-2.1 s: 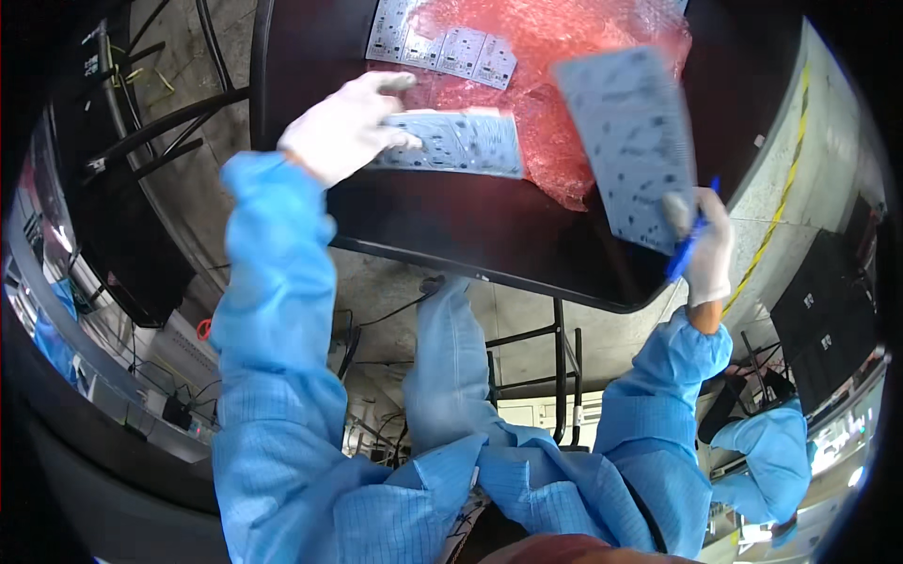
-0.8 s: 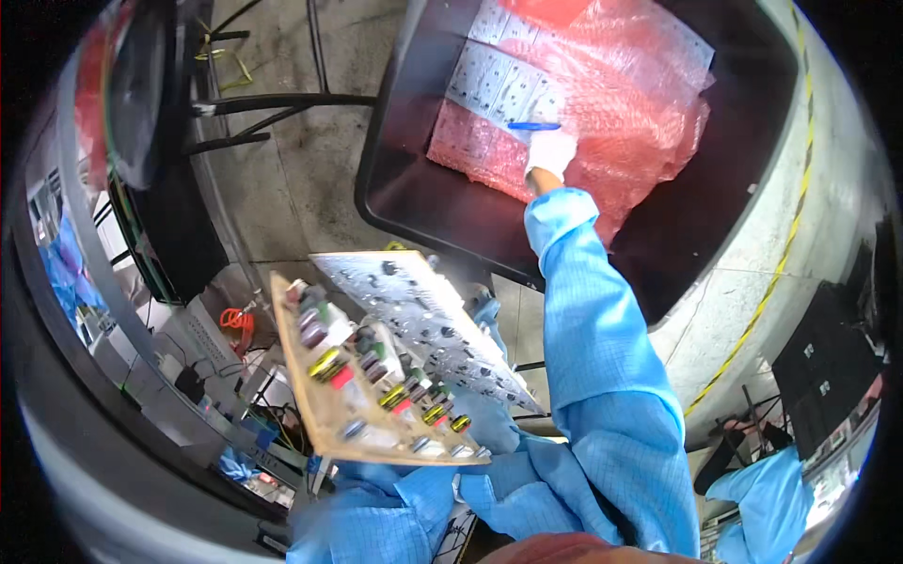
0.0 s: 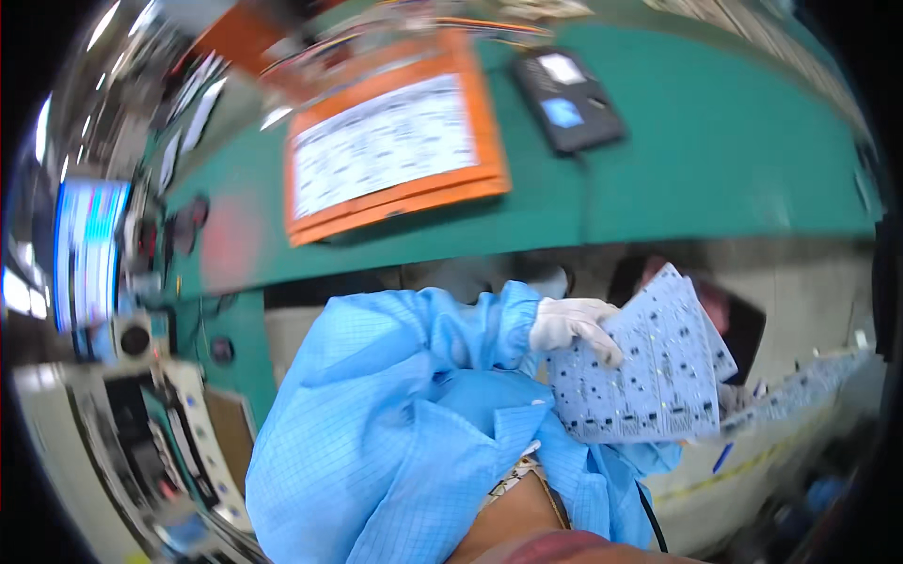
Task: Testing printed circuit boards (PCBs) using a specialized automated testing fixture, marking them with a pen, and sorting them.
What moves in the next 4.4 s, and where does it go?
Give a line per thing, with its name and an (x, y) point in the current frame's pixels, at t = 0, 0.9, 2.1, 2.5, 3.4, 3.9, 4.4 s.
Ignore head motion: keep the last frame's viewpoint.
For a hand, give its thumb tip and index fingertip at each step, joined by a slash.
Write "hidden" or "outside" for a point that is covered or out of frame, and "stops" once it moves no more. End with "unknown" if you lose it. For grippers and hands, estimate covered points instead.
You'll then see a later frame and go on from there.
blue pen: (722, 458) (207, 246) (171, 354) (205, 326) (203, 426) (200, 387) (203, 376)
circuit board panel: (698, 331) (244, 491) hidden hidden (252, 526) stops
circuit board panel: (638, 369) (239, 514) hidden hidden (304, 553) stops
circuit board panel: (797, 391) (210, 258) (190, 392) (204, 340) (185, 448) (182, 477) (181, 465)
circuit board panel: hidden (171, 468) (163, 452) (171, 455) (239, 470) stops
left hand: (606, 342)/(624, 338) (229, 523)/(227, 512) (188, 480)/(180, 471) (182, 482)/(174, 473) (205, 451)/(185, 455) (198, 497)/(196, 499) (196, 487)/(194, 497)
right hand: (744, 416)/(747, 408) (213, 253)/(194, 236) (174, 366)/(176, 358) (198, 331)/(198, 317) (199, 433)/(194, 428) (184, 381)/(198, 386) (194, 376)/(199, 375)

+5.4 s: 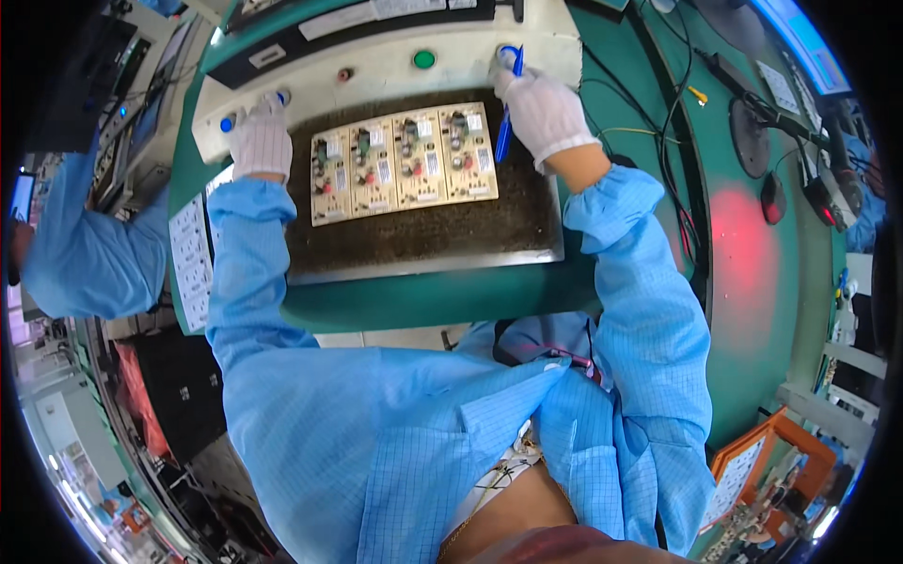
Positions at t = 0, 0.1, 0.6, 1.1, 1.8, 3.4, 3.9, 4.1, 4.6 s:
blue pen: (508, 110) (507, 109) (512, 112) (435, 138) (649, 285) hidden hidden hidden outside
circuit board panel: (402, 162) (402, 162) (402, 162) (395, 171) (629, 360) (761, 292) (738, 282) (746, 282) (747, 288)
red-handled clamp lever of the orange fixture: hidden hidden hidden hidden hidden (770, 547) (789, 548) hidden (783, 548)
left hand: (267, 126)/(268, 92) (267, 124)/(267, 95) (271, 129)/(268, 102) (245, 130)/(250, 105) (559, 223)/(565, 180) (722, 254)/(721, 222) (702, 246)/(707, 217) (711, 244)/(715, 215) (711, 248)/(715, 219)
right hand: (512, 88)/(504, 77) (511, 90)/(502, 79) (509, 98)/(511, 88) (467, 134)/(463, 111) (660, 286)/(681, 274) unknown

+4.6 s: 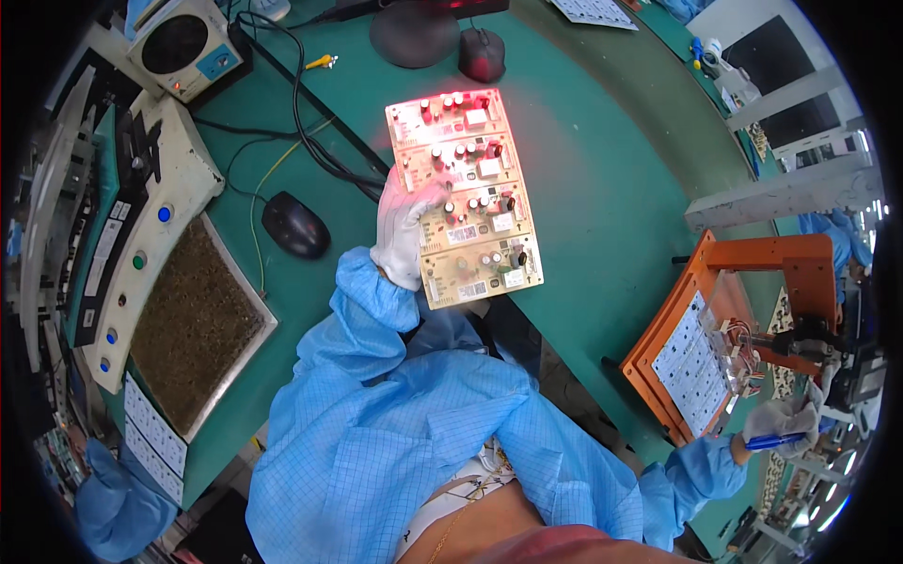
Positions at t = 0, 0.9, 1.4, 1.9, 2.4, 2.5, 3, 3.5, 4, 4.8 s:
blue pen: (775, 441) (783, 439) (780, 437) (757, 483) (562, 328) (554, 322) (592, 302) (672, 496) (799, 423) (690, 429)
circuit board panel: (464, 196) (465, 122) (458, 109) (429, 80) (469, 175) (471, 182) (476, 220) (613, 201) (535, 163) (713, 166)
red-handled clamp lever of the orange fixture: (818, 384) (821, 388) (817, 389) (814, 398) (814, 398) (814, 398) (814, 398) (814, 398) (817, 350) hidden
left hand: (442, 181)/(440, 149) (438, 109)/(428, 76) (431, 97)/(421, 65) (402, 70)/(403, 49) (449, 181)/(453, 172) (448, 184)/(456, 178) (480, 231)/(469, 194) (554, 227)/(565, 154) (509, 142)/(565, 147) (648, 215)/(663, 165)
right hand: (810, 402)/(808, 405) (814, 396)/(823, 403) (811, 400)/(816, 400) (818, 456)/(821, 402) (502, 277)/(507, 285) (499, 273)/(512, 274) (552, 239)/(536, 237) (736, 457)/(733, 393) (814, 385)/(834, 385) (689, 421)/(707, 403)

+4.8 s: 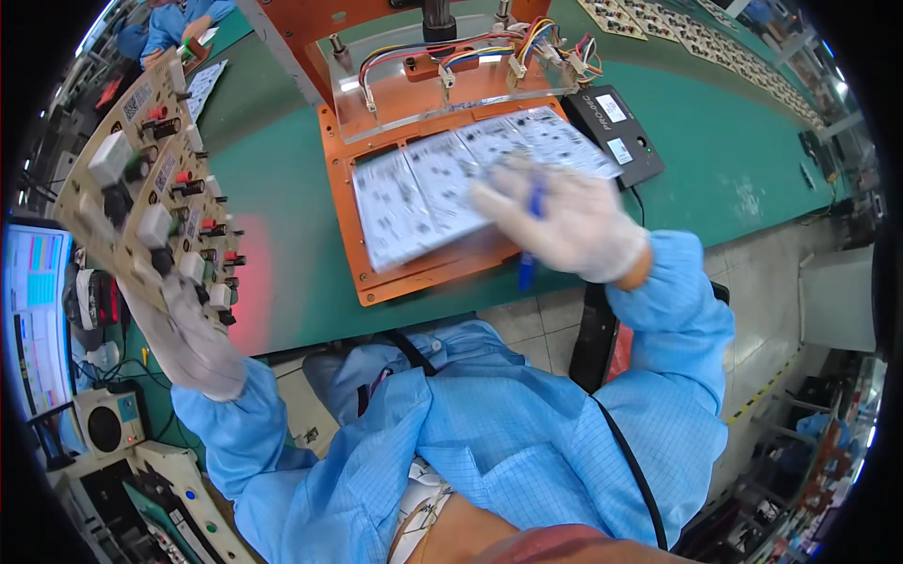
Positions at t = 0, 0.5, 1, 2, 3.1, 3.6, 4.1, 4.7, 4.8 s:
blue pen: (532, 230) (596, 14) (444, 18) (209, 124) (137, 320) (192, 484) (181, 419) (208, 484) (211, 483)
circuit board panel: (155, 539) (155, 539) (155, 539) (182, 548) (239, 535) (254, 533) stops
circuit board panel: (155, 197) (463, 188) (448, 181) (411, 203) stops
circuit board panel: (473, 180) outside outside hidden hidden hidden hidden hidden hidden
circuit board panel: (205, 87) (205, 87) (205, 87) (211, 90) (63, 191) outside (175, 560) outside outside
left hand: (170, 288)/(153, 254) (489, 249)/(513, 205) (515, 317)/(539, 214) outside (254, 546)/(232, 533) outside outside outside outside
right hand: (527, 222)/(498, 192) outside unknown

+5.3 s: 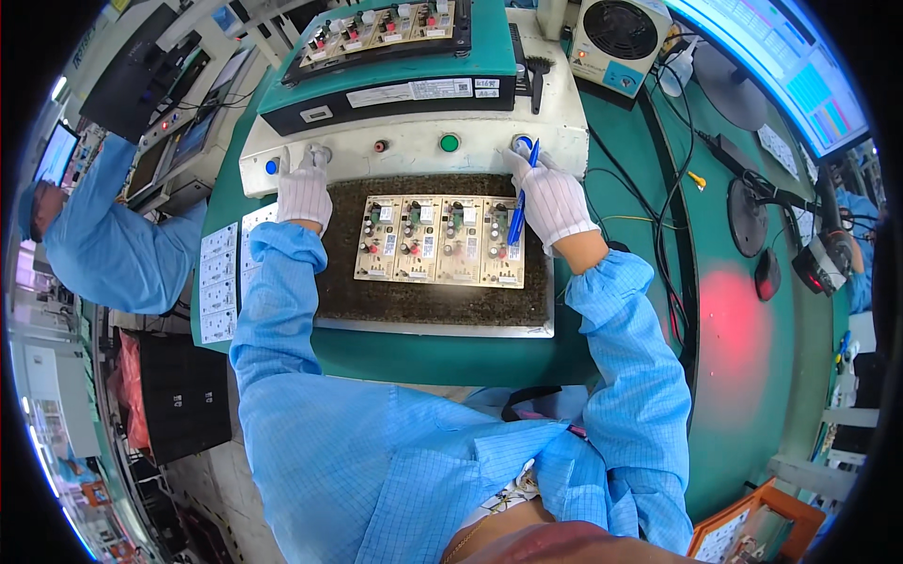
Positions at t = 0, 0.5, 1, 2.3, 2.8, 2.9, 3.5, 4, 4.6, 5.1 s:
blue pen: (522, 195) (523, 198) (475, 223) outside outside outside outside outside hidden hidden
circuit board panel: (440, 241) (440, 241) (448, 243) (731, 389) (744, 363) (748, 351) (751, 320) (733, 265) (754, 303) (737, 255)
circuit board panel: (722, 540) (722, 540) (722, 540) (722, 540) (722, 540) (722, 540) (720, 548) hidden (757, 522) (781, 532)
left hand: (312, 180)/(316, 144) (309, 186)/(314, 149) (317, 182)/(294, 153) (724, 363)/(725, 337) (736, 330)/(736, 307) (738, 317)/(741, 297) (744, 280)/(749, 265) (714, 228)/(719, 211) (744, 282)/(750, 245) (734, 226)/(735, 218)
right hand: (525, 176)/(512, 153) (523, 179)/(512, 157) (478, 218)/(486, 214) unknown

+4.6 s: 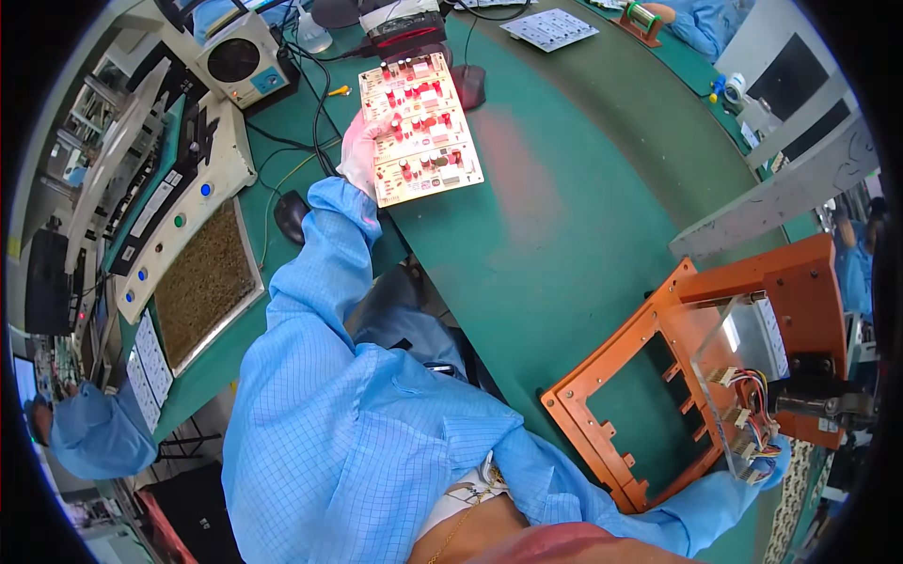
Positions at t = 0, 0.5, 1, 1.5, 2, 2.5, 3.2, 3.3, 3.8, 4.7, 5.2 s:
blue pen: outside (743, 563) (517, 350) (456, 317) (465, 276) (619, 527) (705, 558) (802, 534) (731, 515) (672, 90) (564, 173)
circuit board panel: (419, 127) (410, 109) (423, 123) (432, 199) (439, 236) (597, 310) (655, 412) (658, 420) (659, 408) stops
circuit board panel: hidden hidden hidden hidden (121, 197) (121, 197) (121, 197) (121, 197) (121, 197) (134, 166) (162, 280)
circuit board panel: (549, 28) (549, 28) (549, 28) (549, 28) (549, 28) (549, 28) (549, 28) (549, 28) (549, 28) (651, 63) outside
red-handled clamp lever of the orange fixture: (855, 409) (855, 409) (855, 409) (855, 409) hidden hidden hidden hidden (818, 442) hidden hidden
left hand: (395, 122)/(396, 91) (389, 93)/(400, 84) (403, 109)/(398, 95) (404, 195)/(408, 180) (418, 263)/(401, 205) (495, 327)/(509, 223) (575, 422)/(618, 416) (587, 426)/(634, 427) (180, 131)/(162, 113) (113, 193)/(112, 178) (177, 282)/(170, 256)
right hand: (805, 452)/(813, 442) outside/(770, 545) (521, 315)/(524, 305) (426, 265)/(436, 280) (423, 221)/(431, 228) (628, 445)/(646, 407) (743, 496)/(768, 470) unknown

